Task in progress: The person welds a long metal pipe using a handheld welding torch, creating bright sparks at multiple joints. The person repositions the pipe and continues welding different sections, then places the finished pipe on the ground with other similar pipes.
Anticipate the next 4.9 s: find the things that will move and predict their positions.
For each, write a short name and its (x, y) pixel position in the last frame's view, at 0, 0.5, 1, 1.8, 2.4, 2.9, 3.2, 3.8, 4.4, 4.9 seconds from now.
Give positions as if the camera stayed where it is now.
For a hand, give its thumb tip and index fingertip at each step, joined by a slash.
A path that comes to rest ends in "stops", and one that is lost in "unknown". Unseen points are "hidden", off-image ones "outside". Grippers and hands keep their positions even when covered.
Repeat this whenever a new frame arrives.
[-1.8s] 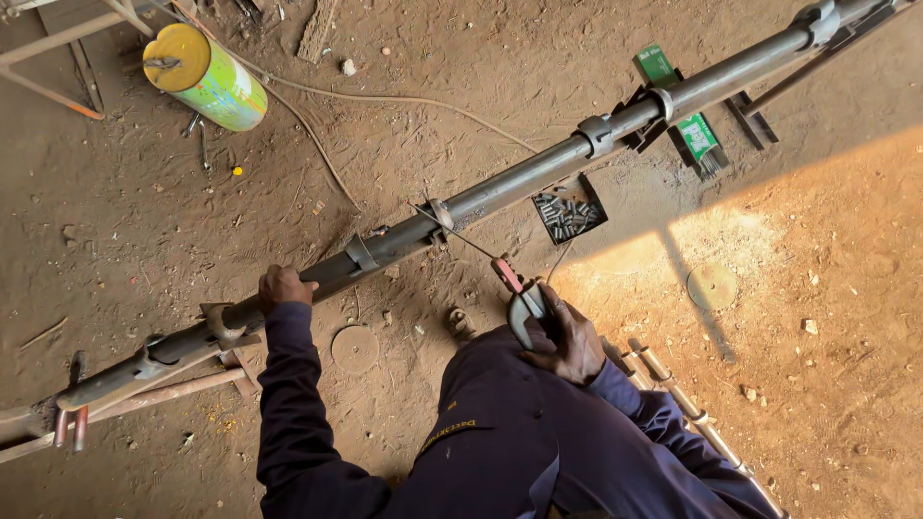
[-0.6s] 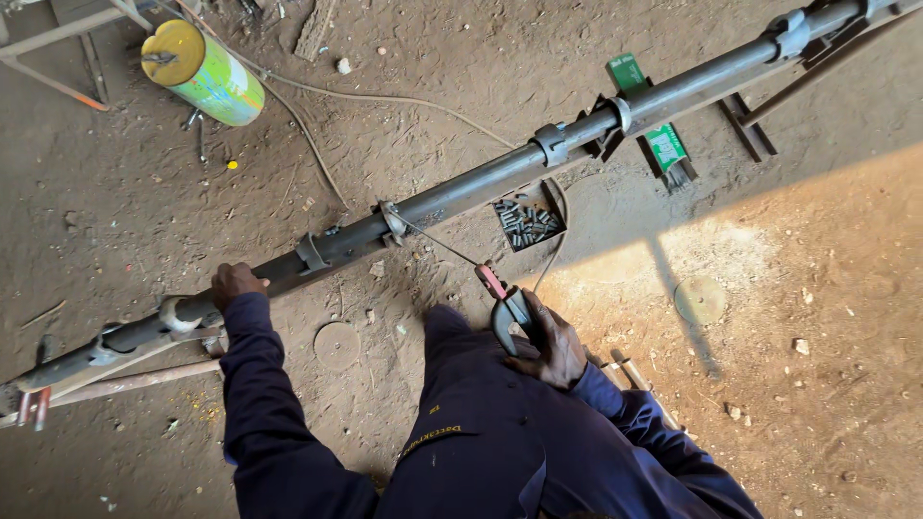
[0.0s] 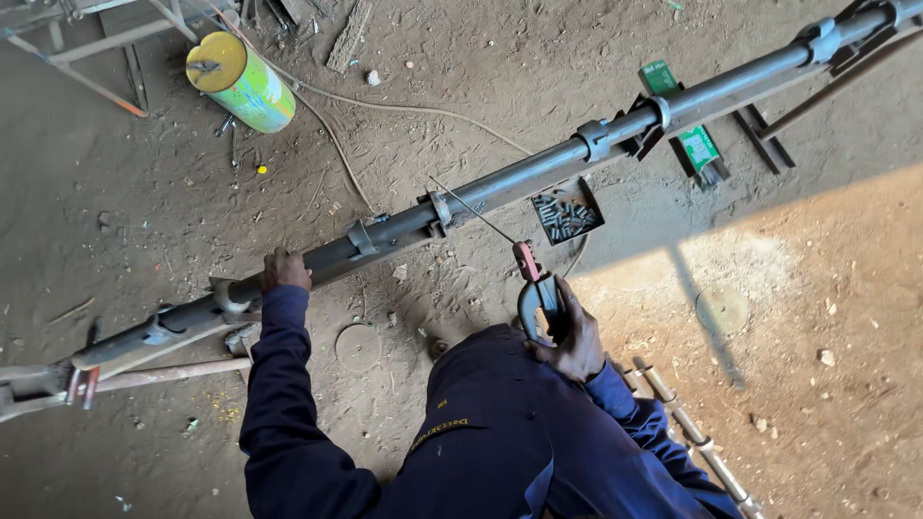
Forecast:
welding electrode holder with red tip: (538, 291) (485, 306) (531, 222) (486, 132) (428, 184) (415, 194) (416, 202) (414, 209) (422, 221) (426, 228)
long steel scaffolding pipe with collars: (437, 212) (421, 205) (437, 174) (425, 124) (406, 165) (401, 174) (403, 181) (402, 187) (404, 193) (405, 196)
left hand: (310, 269)/(299, 258) (276, 265)/(262, 258) (282, 234)/(268, 231) (271, 177)/(252, 171) (257, 215)/(241, 214) (252, 224)/(237, 222) (254, 230)/(239, 227) (255, 239)/(238, 235) (244, 239)/(238, 243) (258, 249)/(240, 244)
right hand: (528, 346)/(560, 276) (468, 364)/(508, 290) (529, 286)/(552, 201) (499, 187)/(497, 107) (443, 235)/(433, 158) (427, 244)/(419, 171) (429, 252)/(422, 179) (426, 262)/(419, 188) (429, 273)/(431, 201) (435, 278)/(426, 223)

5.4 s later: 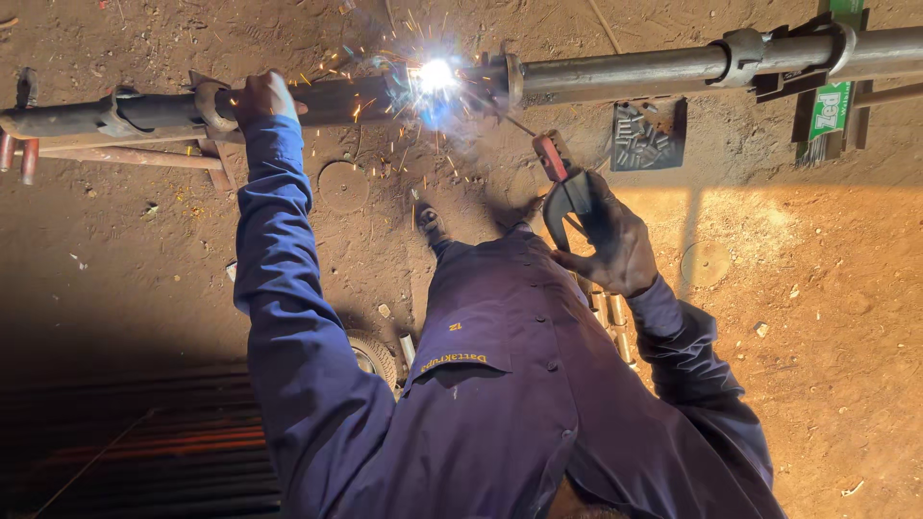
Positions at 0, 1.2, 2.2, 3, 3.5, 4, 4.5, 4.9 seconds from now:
welding electrode holder with red tip: (567, 190) (542, 206) (542, 223) (532, 255) (597, 194) (559, 204) (412, 151) (257, 107)
long steel scaffolding pipe with collars: (512, 84) (503, 88) (501, 83) (486, 86) (482, 69) (483, 95) (434, 66) (370, 51)
left hand: (299, 94)/(280, 87) (286, 91)/(276, 89) (297, 96)/(277, 88) (391, 121)/(385, 57) (409, 100)/(393, 27) (407, 107)/(397, 54) (180, 32)/outside (123, 87)/(85, 47)
right hand: (554, 258)/(593, 170) (529, 265)/(567, 182) (515, 275)/(568, 208) (490, 294)/(560, 249) (548, 233)/(626, 188) (516, 243)/(584, 201) (376, 194)/(438, 146) (229, 158)/(287, 94)

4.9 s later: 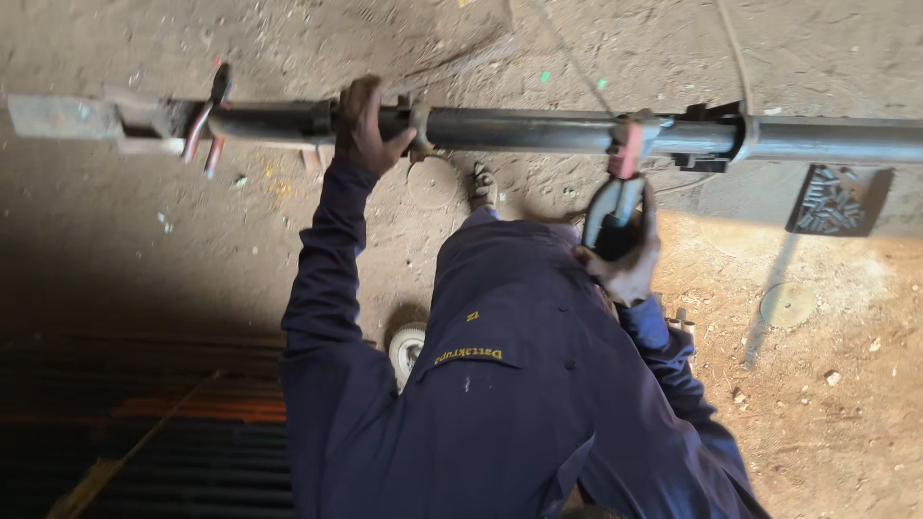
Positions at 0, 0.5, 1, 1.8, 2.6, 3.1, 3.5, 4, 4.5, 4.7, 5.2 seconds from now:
welding electrode holder with red tip: (617, 193) (543, 84) (529, 51) (532, 67) (557, 70) (574, 69) (568, 87) (531, 94) (543, 201) (567, 279) (602, 364)
long steel scaffolding pipe with collars: (741, 137) (714, 134) (715, 136) (715, 153) (739, 155) (759, 148) (744, 168) (679, 168) (720, 192) (733, 196) (747, 205)
left hand: (414, 130)/(384, 83) (387, 71)/(363, 50) (397, 76)/(372, 57) (401, 91)/(378, 75) (421, 100)/(402, 80) (438, 96)/(420, 80) (440, 113)/(422, 96) (410, 123)/(398, 95) (440, 128)/(421, 88) (450, 132)/(428, 88) (469, 140)/(443, 102)
right hand: (577, 247)/(648, 180) (496, 144)/(575, 81) (491, 109)/(571, 42) (514, 133)/(536, 77) (538, 132)/(560, 81) (551, 132)/(578, 79) (545, 147)/(571, 99) (507, 142)/(543, 102) (519, 232)/(573, 209) (549, 297)/(588, 279) (595, 404)/(622, 354)

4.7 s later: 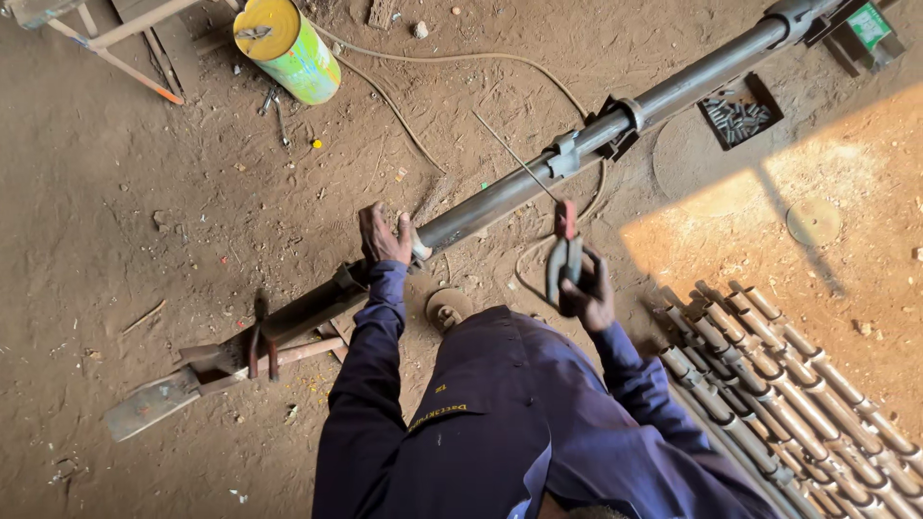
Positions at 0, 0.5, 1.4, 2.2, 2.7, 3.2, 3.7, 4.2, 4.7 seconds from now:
welding electrode holder with red tip: (567, 257) (652, 308) (543, 355) (580, 348) (603, 345) (580, 348) (583, 343) stops
long steel scaffolding pipe with collars: (629, 115) (666, 121) (493, 189) (520, 207) (548, 219) (539, 225) (651, 156) (546, 218) (585, 196)
left hand: (407, 206)/(377, 193) (424, 205)/(392, 195) (421, 254)/(411, 217) (441, 258)/(431, 224) (450, 264)/(441, 228) (451, 268)/(444, 233) (450, 259)/(442, 222) (452, 259)/(448, 221) (457, 259)/(451, 219)
right hand: (564, 281)/(582, 245) (672, 341)/(663, 292) (520, 391)/(561, 344) (571, 395)/(598, 335) (596, 394)/(617, 330) (575, 397)/(597, 336) (572, 390)/(601, 330) stops

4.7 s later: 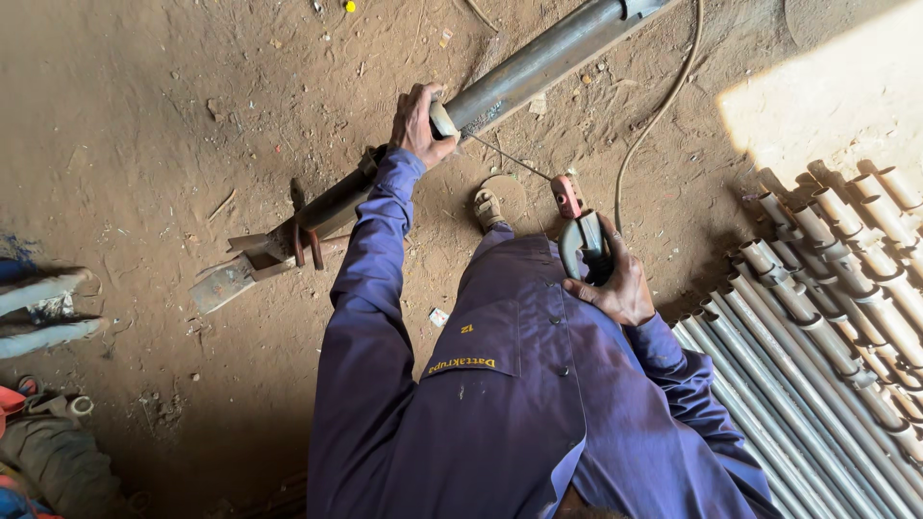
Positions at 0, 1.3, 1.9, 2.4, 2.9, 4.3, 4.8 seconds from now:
welding electrode holder with red tip: (580, 231) (574, 222) (605, 224) (615, 235) (591, 230) (564, 227) (554, 225)
long steel scaffolding pipe with collars: (584, 33) outside outside outside outside outside outside
left hand: (449, 136)/(437, 85) (453, 134)/(434, 72) (457, 138)/(436, 84) (451, 135)/(435, 104) (426, 132)/(405, 107) (351, 162)/(325, 144) (343, 161)/(321, 145)
right hand: (565, 286)/(602, 215) (561, 275)/(599, 207) (588, 276)/(627, 211) (596, 290)/(638, 220) (575, 289)/(617, 209) (555, 281)/(587, 205) (547, 282)/(579, 202)

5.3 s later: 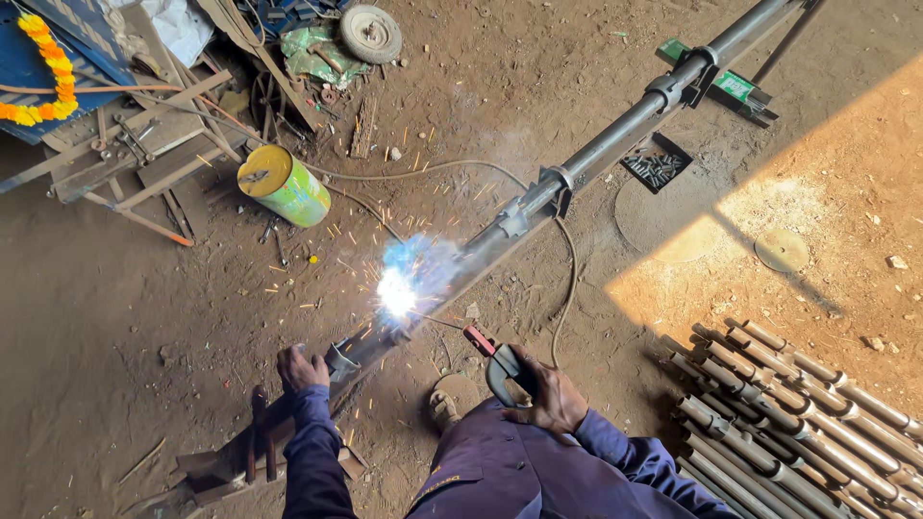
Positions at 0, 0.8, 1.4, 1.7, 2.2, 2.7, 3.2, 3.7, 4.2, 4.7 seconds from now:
welding electrode holder with red tip: (502, 365) (502, 365) (503, 367) (525, 345) (574, 347) (557, 294) (497, 226) (457, 143) (463, 117) (475, 117)
long steel scaffolding pipe with collars: (560, 180) (560, 180) (561, 184) (565, 182) (579, 180) (565, 156) (538, 139) (534, 109) (512, 99) (513, 88)
left hand: (317, 346)/(298, 334) (317, 339)/(299, 334) (318, 342)/(301, 339) (317, 335)/(301, 337) (330, 341)/(303, 336) (330, 330)/(307, 329) (327, 334)/(312, 329) (326, 337)/(320, 332) (326, 324)/(326, 325) (326, 321)/(330, 321)
right hand: (506, 417)/(517, 343) (509, 416)/(518, 344) (508, 416)/(516, 344) (522, 398)/(542, 329) (572, 395)/(587, 336) (555, 336)/(572, 283) (505, 275)/(509, 207) (488, 180)/(461, 121) (495, 116)/(461, 115) (502, 108)/(473, 119)

